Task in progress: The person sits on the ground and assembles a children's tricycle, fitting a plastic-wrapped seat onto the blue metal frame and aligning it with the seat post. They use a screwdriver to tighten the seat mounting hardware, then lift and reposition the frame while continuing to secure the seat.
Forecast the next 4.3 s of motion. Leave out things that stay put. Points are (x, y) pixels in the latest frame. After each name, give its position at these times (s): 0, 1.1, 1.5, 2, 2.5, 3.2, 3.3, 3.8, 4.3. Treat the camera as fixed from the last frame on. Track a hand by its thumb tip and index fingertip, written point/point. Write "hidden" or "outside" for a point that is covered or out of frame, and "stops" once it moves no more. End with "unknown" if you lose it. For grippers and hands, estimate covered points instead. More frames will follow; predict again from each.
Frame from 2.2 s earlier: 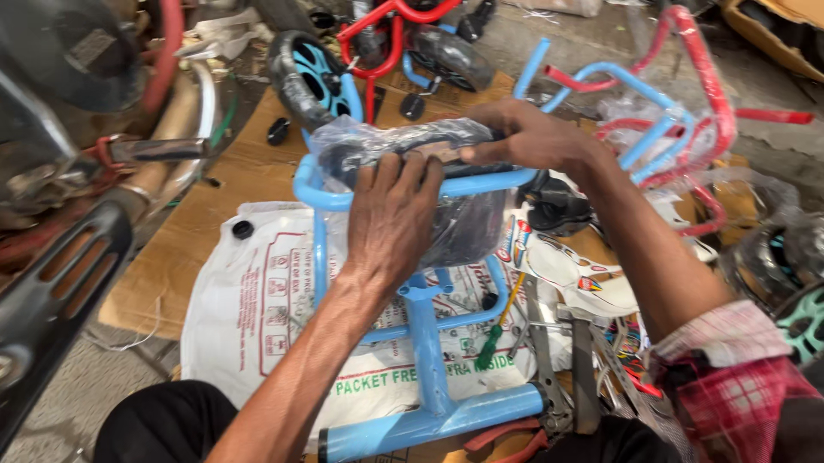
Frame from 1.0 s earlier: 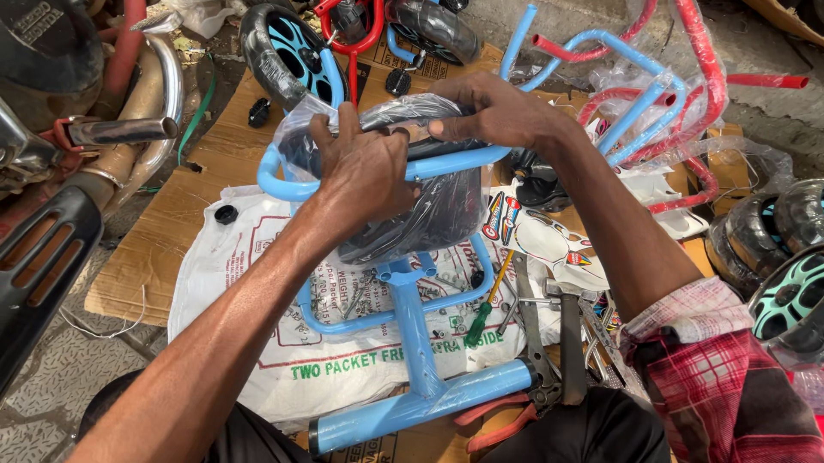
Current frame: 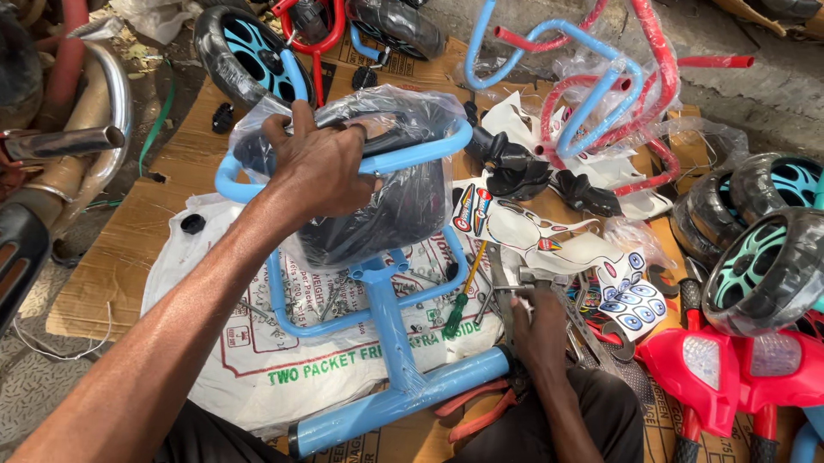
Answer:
yellow and green screwdriver: (467, 283) (467, 283) (467, 283) (492, 303) (505, 310) (434, 292) (426, 289) (429, 282) (431, 262)
left hand: (364, 191)/(352, 168) (356, 189)/(356, 161) (351, 178)/(349, 148) (374, 185)/(370, 170) (385, 181)/(379, 162) (382, 178)/(373, 170) (379, 178)/(374, 170) (383, 177)/(378, 165) (381, 172)/(382, 163)
right hand: (510, 293)/(517, 285) (493, 293)/(502, 283) (514, 301)/(518, 291) (499, 308)/(489, 307) (519, 354)/(532, 319) (496, 336)/(503, 296) (492, 333)/(500, 292) (490, 337)/(497, 293) (506, 336)/(507, 273)

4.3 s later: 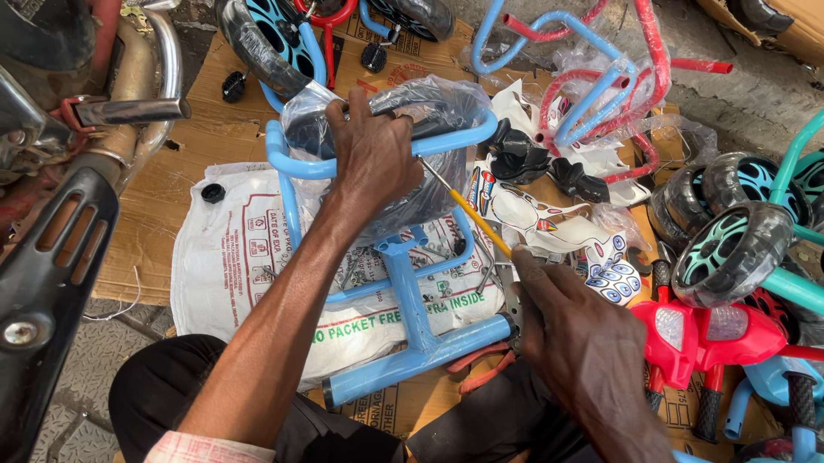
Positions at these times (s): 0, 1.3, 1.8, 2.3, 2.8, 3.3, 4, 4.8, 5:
yellow and green screwdriver: (492, 235) (518, 242) (510, 244) (502, 246) (501, 237) (507, 236) stops
left hand: (398, 151)/(398, 143) (407, 155)/(406, 153) (406, 155)/(406, 152) (408, 157)/(407, 157) (407, 158)/(406, 154) (405, 156)/(405, 152) (403, 153)/(402, 153) (408, 156)/(406, 152) (407, 154)/(404, 147)
right hand: (517, 303)/(519, 250) (542, 288)/(543, 271) (542, 283)/(540, 272) (539, 296)/(537, 269) (544, 301)/(532, 248) (546, 287)/(536, 239) (554, 297)/(540, 244) (549, 268)/(543, 242) (541, 252)/(534, 245)

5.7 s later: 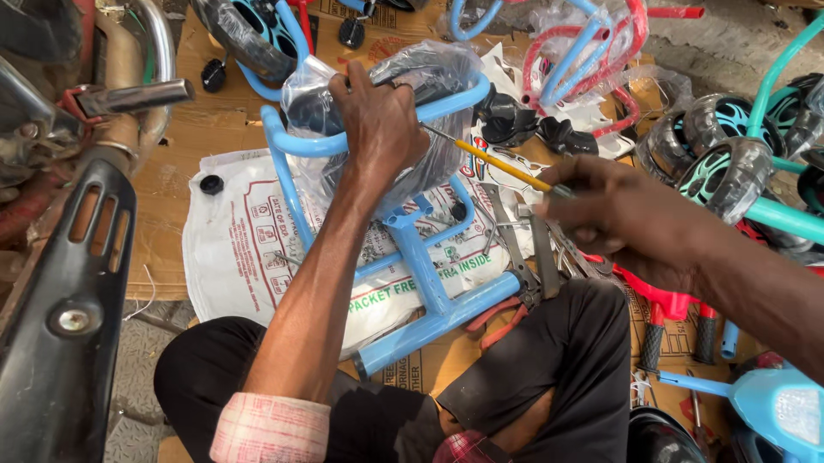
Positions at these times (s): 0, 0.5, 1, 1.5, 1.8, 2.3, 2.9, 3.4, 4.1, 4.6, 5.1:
yellow and green screwdriver: (518, 174) (516, 189) (509, 191) (515, 185) (519, 189) (507, 197) (501, 190) (514, 184) (504, 190) (508, 204) (554, 214)
left hand: (402, 112)/(403, 117) (403, 115)/(404, 115) (399, 115)/(401, 113) (399, 117)/(398, 116) (399, 117)/(397, 115) (394, 123)/(393, 118) (397, 125)/(395, 120) (394, 123)/(393, 116) (391, 115)/(393, 120) (390, 126)/(387, 113) (383, 144)/(374, 99)
right hand: (560, 203)/(548, 181) (542, 215)/(534, 205) (539, 239)/(532, 195) (540, 232)/(526, 188) (539, 224)/(531, 204) (529, 240)/(526, 209) (530, 244)/(526, 209) (539, 229)/(532, 197) (528, 242)/(524, 213) (529, 209)/(517, 218) (547, 239)/(556, 218)

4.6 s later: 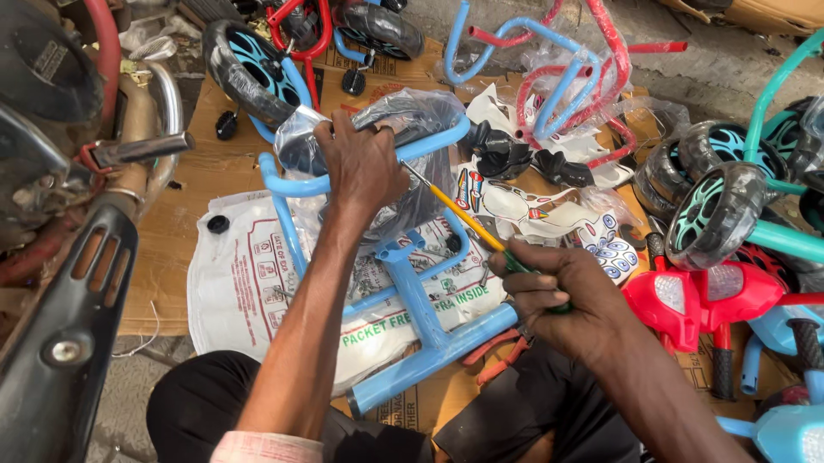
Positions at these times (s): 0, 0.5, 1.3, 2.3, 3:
blue metal tricycle frame: (395, 258) (390, 255) (387, 257) (407, 239) (431, 241)
black seat wrapped in clear plastic: (377, 165) (375, 166) (373, 166) (407, 125) (448, 103)
yellow and green screwdriver: (484, 234) (549, 243) (509, 244) stops
left hand: (386, 165)/(383, 153) (379, 181)/(371, 141) (371, 240)/(304, 213) (256, 249)/(275, 246) (324, 151)/(329, 139)
right hand: (518, 239)/(507, 249) (548, 269)/(557, 248) (396, 303)/(410, 298) (420, 305)/(431, 270) (475, 321)/(449, 306)

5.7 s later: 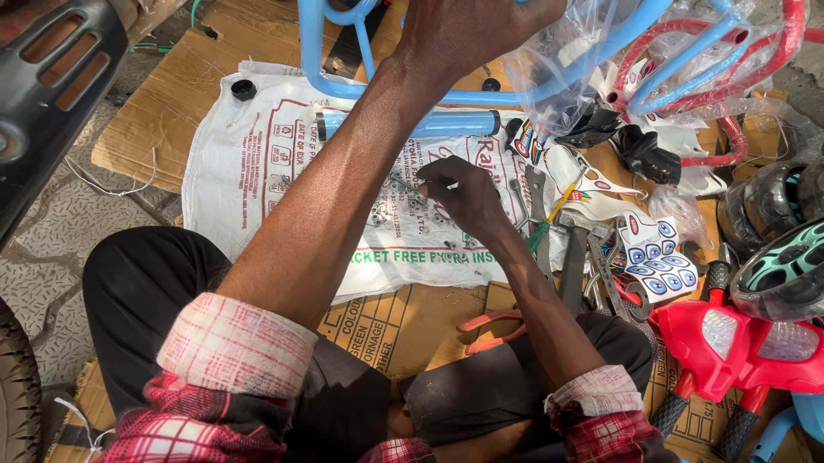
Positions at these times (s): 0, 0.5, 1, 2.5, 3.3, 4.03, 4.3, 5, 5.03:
blue metal tricycle frame: hidden hidden (521, 119) (483, 321) (514, 328) (514, 328) (514, 328) (474, 301) (474, 301)
black seat wrapped in clear plastic: hidden hidden (575, 42) (455, 173) (468, 158) (466, 156) (461, 151) (451, 159) (450, 159)
small silver bolt: (404, 184) (450, 208) (523, 236) hidden (539, 288) (506, 236) (494, 218) hidden hidden
right hand: (428, 189)/(423, 176) (458, 208)/(457, 199) (505, 225)/(509, 224) (516, 278)/(503, 279) (560, 236)/(549, 228) (463, 247)/(456, 229) (498, 184)/(502, 164) (500, 226)/(500, 203) (501, 227)/(503, 206)

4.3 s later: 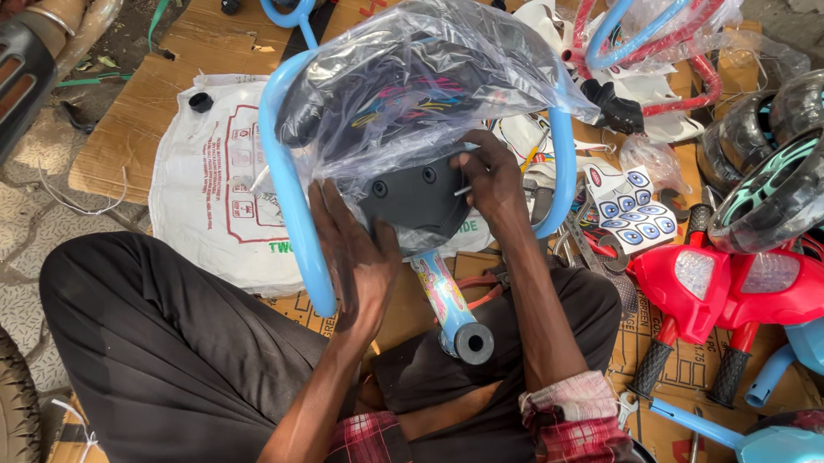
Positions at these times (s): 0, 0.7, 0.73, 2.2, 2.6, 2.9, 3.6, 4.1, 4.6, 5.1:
blue metal tricycle frame: (430, 270) (427, 267) (427, 267) (429, 270) (430, 271) (429, 275) (429, 275) (304, 225) (323, 226) (337, 221)
black seat wrapped in clear plastic: (412, 129) (408, 139) (408, 139) (411, 141) (412, 142) (414, 142) (408, 132) (411, 128) (413, 141) (430, 135)
small silver bolt: (462, 192) hidden hidden hidden hidden hidden (443, 283) (429, 248) (416, 217) (405, 189)
left hand: (374, 221)/(322, 182) (331, 229)/(298, 205) (328, 227)/(296, 205) (317, 190)/(328, 201) (351, 257)/(332, 257) (399, 297)/(370, 282) (380, 200)/(366, 149) (431, 197)/(420, 172) (480, 362)/(476, 354) (377, 243)/(391, 225)
right hand: (460, 157)/(462, 138) (476, 202)/(473, 179) (476, 202)/(475, 181) (484, 138)/(480, 140) (487, 211)/(479, 192) (511, 219)/(517, 199) (426, 239)/(423, 261) (449, 225)/(433, 221) (441, 223)/(423, 222) (444, 222)/(425, 221)

